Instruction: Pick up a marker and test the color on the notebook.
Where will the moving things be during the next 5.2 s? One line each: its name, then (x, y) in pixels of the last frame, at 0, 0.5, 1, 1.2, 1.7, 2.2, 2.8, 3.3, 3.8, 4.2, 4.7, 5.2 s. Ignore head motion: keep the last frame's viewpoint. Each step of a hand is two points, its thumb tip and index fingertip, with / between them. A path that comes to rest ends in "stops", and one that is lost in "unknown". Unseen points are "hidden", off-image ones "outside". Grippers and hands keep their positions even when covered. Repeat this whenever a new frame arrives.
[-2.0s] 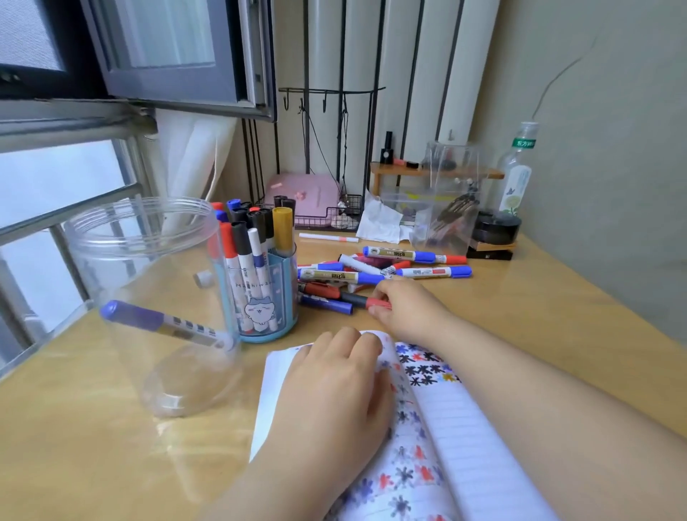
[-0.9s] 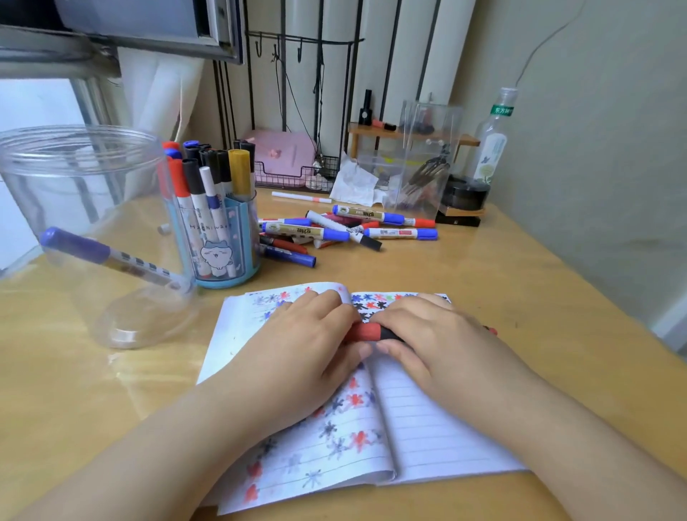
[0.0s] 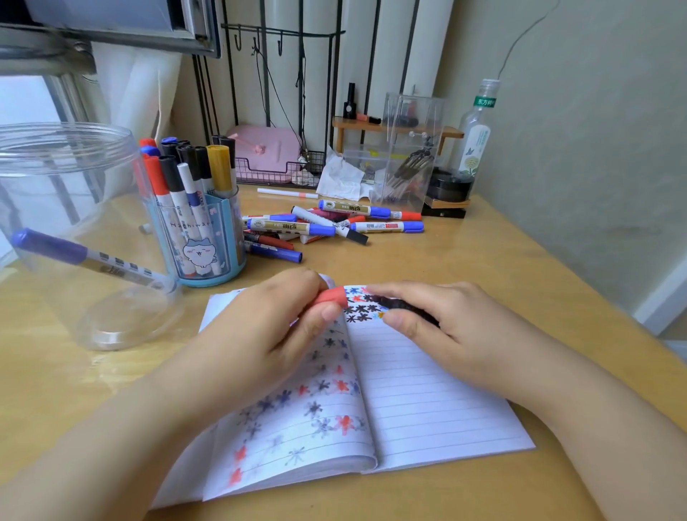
black marker with red end: (413, 312) (479, 304) (501, 275) (498, 266) (500, 276) (502, 279) (498, 280) (524, 260) (463, 283) (443, 297) (368, 278) (117, 3)
coral red marker cap: (331, 298) (343, 344) (353, 348) (358, 356) (358, 358) (359, 359) (358, 360) (353, 333) (351, 320) (360, 326) (335, 281) outside
left hand: (344, 305)/(326, 323) (359, 354)/(351, 348) (368, 360)/(358, 358) (374, 368)/(365, 362) (375, 367)/(366, 363) (373, 369)/(362, 365) (373, 368)/(360, 364) (371, 337)/(356, 347) (367, 328)/(364, 341) (371, 331)/(353, 352) (340, 268)/(325, 280) (14, 238)/(20, 213)
right hand: (377, 308)/(356, 285) (443, 276)/(438, 221) (449, 278)/(449, 285) (450, 268)/(454, 286) (454, 281)/(475, 296) (459, 289)/(480, 300) (451, 286)/(470, 302) (449, 258)/(478, 274) (403, 282)/(418, 302) (376, 294)/(408, 318) (363, 302)/(342, 258) outside

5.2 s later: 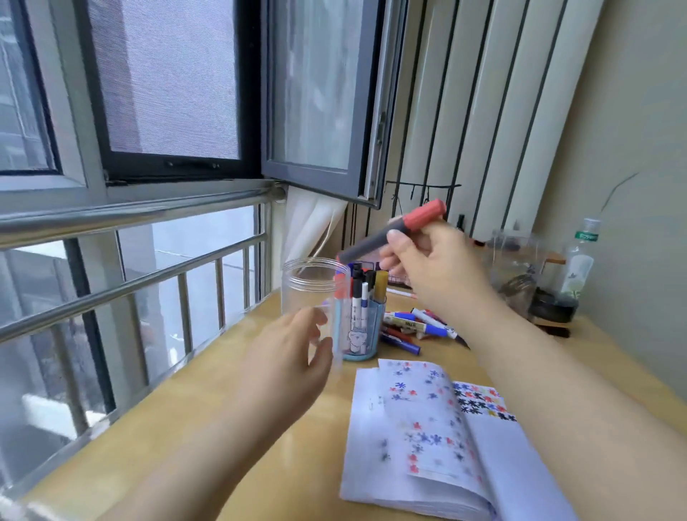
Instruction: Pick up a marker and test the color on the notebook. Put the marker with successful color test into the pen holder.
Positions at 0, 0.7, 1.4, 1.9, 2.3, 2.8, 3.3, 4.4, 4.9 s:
black marker with red end: (384, 236) (310, 323) stops
coral red marker cap: (424, 215) (306, 310) stops
white marker with black end: (432, 321) (432, 321) (432, 321) (432, 321) (463, 328) (531, 389) (509, 419) (543, 379) (512, 393)
black marker cap: (464, 343) (464, 343) (464, 343) (464, 343) (491, 334) (500, 375) (488, 416) (450, 408) (446, 408)
left hand: (329, 331)/(330, 319) (310, 358)/(313, 346) (444, 362)/(443, 352) (443, 368)/(438, 366) (437, 370)/(437, 369) (486, 361)/(489, 358) (505, 421)/(487, 421) (463, 401)/(459, 393) (457, 396)/(451, 389)
right hand: (393, 234)/(385, 236) (321, 268)/(325, 280) (483, 361)/(481, 360) (457, 341)/(461, 328) (478, 331)/(481, 332) (500, 383)/(487, 364) (492, 430)/(485, 426) (515, 408)/(501, 392) (474, 396)/(488, 410)

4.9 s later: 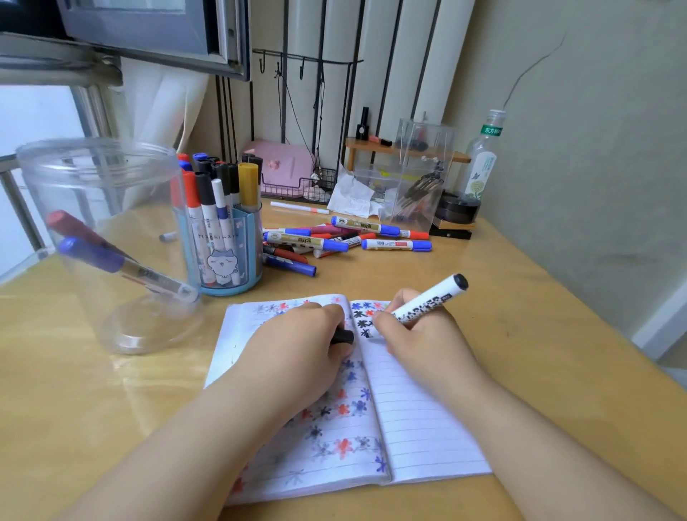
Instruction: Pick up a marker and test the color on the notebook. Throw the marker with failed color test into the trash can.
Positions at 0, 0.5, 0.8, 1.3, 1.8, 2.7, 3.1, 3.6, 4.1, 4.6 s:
white marker with black end: (421, 305) (420, 309) (419, 308) (455, 298) (451, 294) outside hidden hidden hidden hidden
black marker cap: (342, 336) (343, 337) (343, 336) (352, 312) (377, 311) (588, 329) hidden hidden hidden hidden
left hand: (355, 320)/(350, 312) (357, 317)/(349, 313) (356, 320)/(349, 315) (362, 293)/(366, 296) (391, 301)/(392, 306) (534, 363)/(497, 348) unknown
right hand: (377, 316)/(394, 329) (381, 325)/(399, 333) (380, 321)/(398, 332) (402, 293)/(405, 299) (398, 289)/(420, 304) (610, 306)/(626, 315) unknown

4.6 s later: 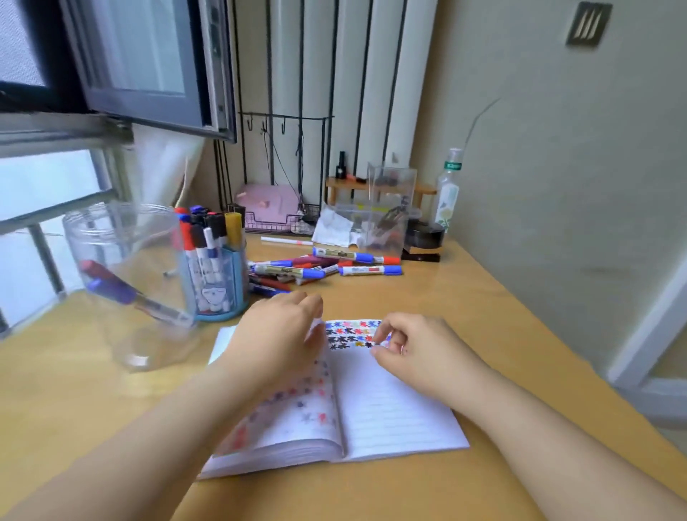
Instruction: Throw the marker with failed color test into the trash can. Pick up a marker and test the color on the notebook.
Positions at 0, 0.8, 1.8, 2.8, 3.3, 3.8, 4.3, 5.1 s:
white and gold marker with blue end: (280, 271) (277, 272) (338, 325) (348, 347) (361, 351) (344, 344) (363, 362) (381, 299)
blue marker cap: (313, 274) hidden (323, 330) (331, 350) (341, 357) (337, 348) (352, 363) (311, 350)
left hand: (325, 324)/(316, 322) (283, 314)/(280, 320) (330, 315)/(329, 307) (341, 346)/(329, 356) (346, 353)/(336, 363) (343, 342)/(331, 347) (343, 358)/(329, 369) (323, 332)/(314, 328)
right hand: (374, 347)/(374, 346) (294, 274)/(297, 265) (342, 320)/(347, 337) (326, 352)/(328, 350) (334, 359)/(359, 374) (328, 350)/(340, 360) (346, 360)/(346, 373) (355, 314)/(347, 298)

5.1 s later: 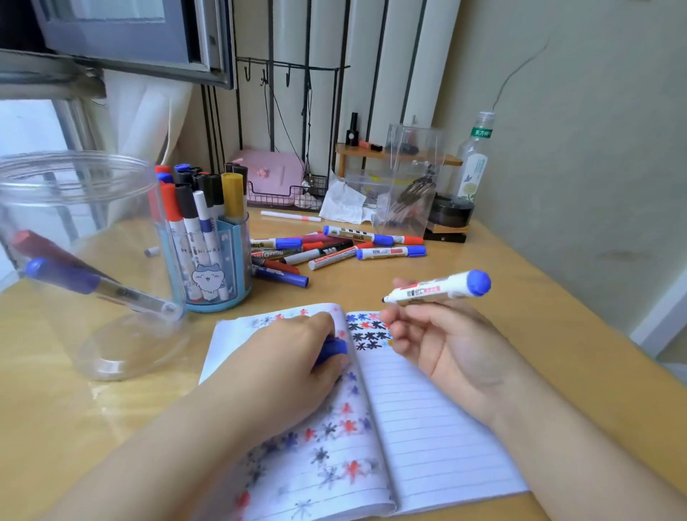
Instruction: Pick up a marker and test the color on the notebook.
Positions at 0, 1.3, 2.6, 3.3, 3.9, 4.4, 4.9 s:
white and gold marker with blue end: (438, 289) (420, 323) (475, 299) (456, 315) (396, 299) (344, 257) (104, 202)
blue marker cap: (333, 348) (333, 348) (345, 319) (376, 337) (333, 315) (333, 239) (108, 110)
left hand: (357, 332)/(344, 324) (349, 332)/(325, 339) (365, 313)/(364, 325) (399, 340)/(393, 354) (363, 304)/(346, 318) (279, 289)/(259, 272) outside
right hand: (397, 307)/(388, 287) (377, 327)/(394, 345) (418, 290)/(440, 299) (407, 308)/(439, 334) (399, 303)/(414, 323) (322, 272)/(325, 267) (29, 108)/(83, 150)

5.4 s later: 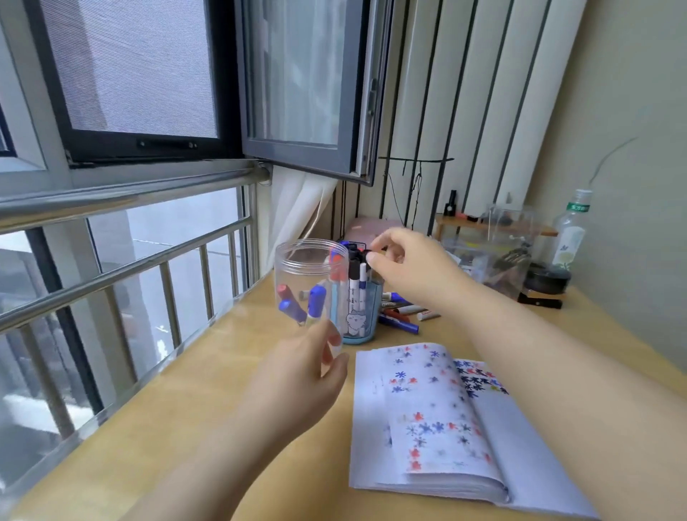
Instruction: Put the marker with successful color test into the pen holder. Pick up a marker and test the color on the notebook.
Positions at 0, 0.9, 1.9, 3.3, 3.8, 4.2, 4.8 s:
red and silver whiteboard marker: (427, 315) (427, 316) (516, 358) (543, 374) (529, 379) (534, 364) (537, 374)
bright red marker cap: hidden hidden (483, 363) (481, 356) (460, 387) stops
left hand: (346, 348)/(341, 344) (434, 349)/(426, 350) (487, 364)/(474, 365) (492, 364)/(466, 372) (470, 380)/(460, 373) (474, 378)/(467, 372) (476, 378)/(467, 354)
right hand: (369, 252)/(368, 253) (441, 308)/(429, 304) (536, 350)/(536, 356) (530, 370)/(529, 388) (508, 366)/(494, 354) (493, 362)/(501, 376) (495, 372)/(511, 386)

